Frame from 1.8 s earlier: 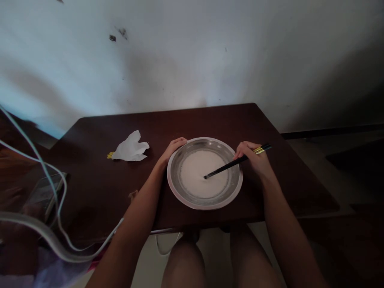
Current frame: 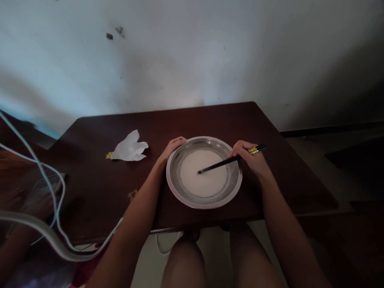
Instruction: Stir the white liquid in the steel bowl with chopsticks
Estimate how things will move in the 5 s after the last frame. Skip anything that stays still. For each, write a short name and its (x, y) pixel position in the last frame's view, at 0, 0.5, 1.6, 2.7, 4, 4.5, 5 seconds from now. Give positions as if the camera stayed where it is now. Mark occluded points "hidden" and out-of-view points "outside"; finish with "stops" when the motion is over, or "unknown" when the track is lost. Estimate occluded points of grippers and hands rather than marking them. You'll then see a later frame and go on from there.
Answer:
black chopsticks with gold bands: (232, 159) (237, 160) (240, 158) (237, 155) (233, 161) (238, 161) (241, 156)

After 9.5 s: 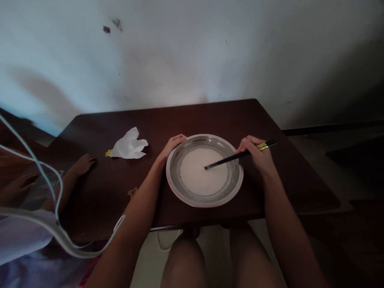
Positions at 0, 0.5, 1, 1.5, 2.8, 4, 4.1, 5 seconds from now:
black chopsticks with gold bands: (241, 155) (237, 153) (231, 156) (235, 158) (240, 155) (235, 159) (233, 154) (237, 153)

